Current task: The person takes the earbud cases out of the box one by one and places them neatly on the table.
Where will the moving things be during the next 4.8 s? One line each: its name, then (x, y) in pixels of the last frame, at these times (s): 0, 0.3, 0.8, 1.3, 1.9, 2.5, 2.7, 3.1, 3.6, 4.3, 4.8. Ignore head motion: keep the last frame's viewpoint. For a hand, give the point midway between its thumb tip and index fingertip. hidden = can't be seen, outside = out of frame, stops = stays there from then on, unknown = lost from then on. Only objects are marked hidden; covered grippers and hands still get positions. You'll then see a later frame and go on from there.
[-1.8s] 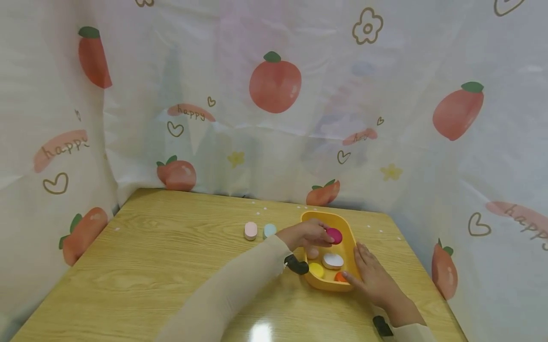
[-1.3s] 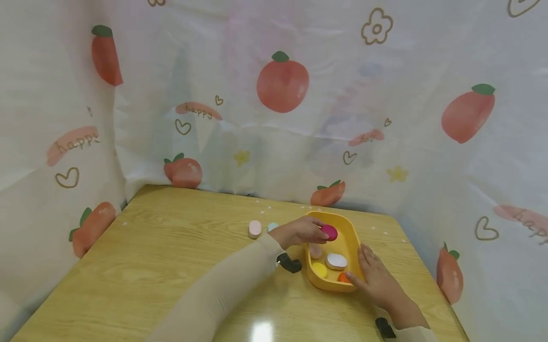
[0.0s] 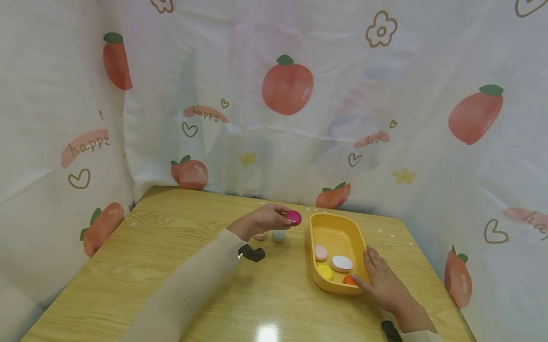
round magenta earbud case: (293, 219) (284, 220) (270, 222) (260, 223) (247, 223) (239, 227) stops
left hand: (303, 218) (293, 219) (280, 221) (270, 223) (257, 222) (248, 225) (248, 226) (248, 227) (248, 228) (247, 228) (248, 220)

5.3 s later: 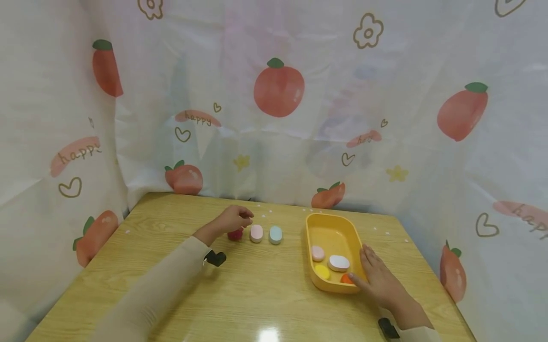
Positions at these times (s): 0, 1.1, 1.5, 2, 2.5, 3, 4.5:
left hand: (262, 218) (299, 225) (310, 227) (325, 232) (340, 239) (350, 246) (355, 265)

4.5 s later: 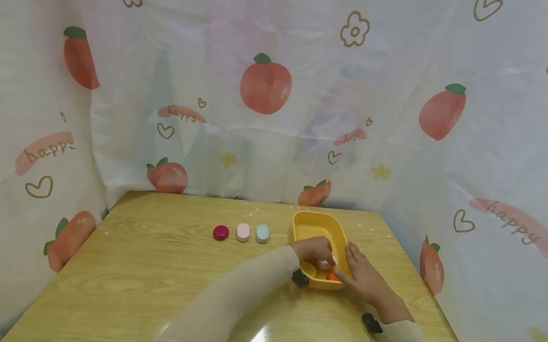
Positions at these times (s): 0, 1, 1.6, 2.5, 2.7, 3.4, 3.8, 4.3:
white oval earbud case: (325, 263) (332, 263) (331, 257) (328, 248) (327, 246) (310, 236) (294, 231) (281, 231)
left hand: (341, 262) (337, 266) (340, 261) (340, 248) (339, 246) (322, 235) (306, 229) (294, 230)

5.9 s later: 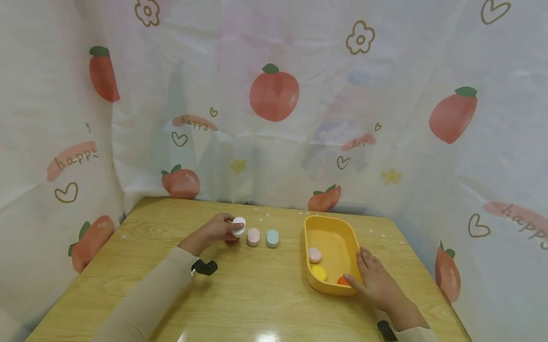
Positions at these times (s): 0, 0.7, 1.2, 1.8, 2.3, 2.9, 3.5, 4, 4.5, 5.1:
white oval earbud case: (239, 226) (222, 227) (214, 230) stops
left hand: (251, 223) (235, 225) (228, 227) (226, 228) (225, 229) (225, 229) (226, 217) (246, 214) (263, 220) (286, 223)

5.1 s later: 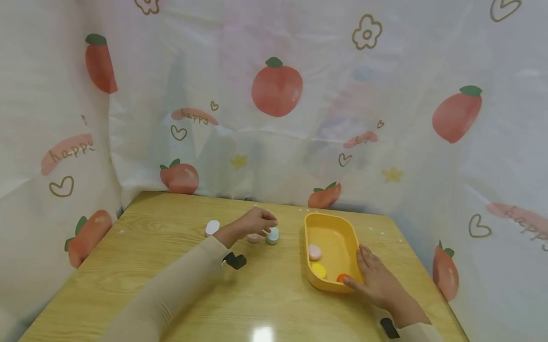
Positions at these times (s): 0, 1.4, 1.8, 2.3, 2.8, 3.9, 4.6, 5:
round pale pink earbud case: (314, 252) (314, 252) (314, 252) (314, 252) (314, 252) (324, 261) (328, 264) (330, 267)
left hand: (287, 221) (330, 227) (339, 237) (347, 247) (348, 253) (342, 259) (339, 261) (341, 264)

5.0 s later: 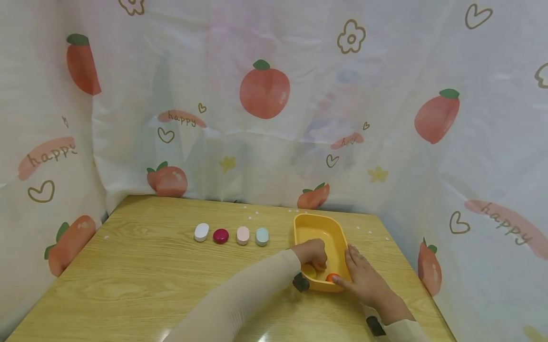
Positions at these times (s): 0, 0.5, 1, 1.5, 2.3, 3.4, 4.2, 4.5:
round pale pink earbud case: (319, 266) (323, 265) (325, 261) (325, 255) (322, 252) (304, 248) (289, 249) (283, 252)
left hand: (330, 263) (334, 264) (337, 262) (338, 256) (335, 251) (317, 246) (301, 247) (296, 249)

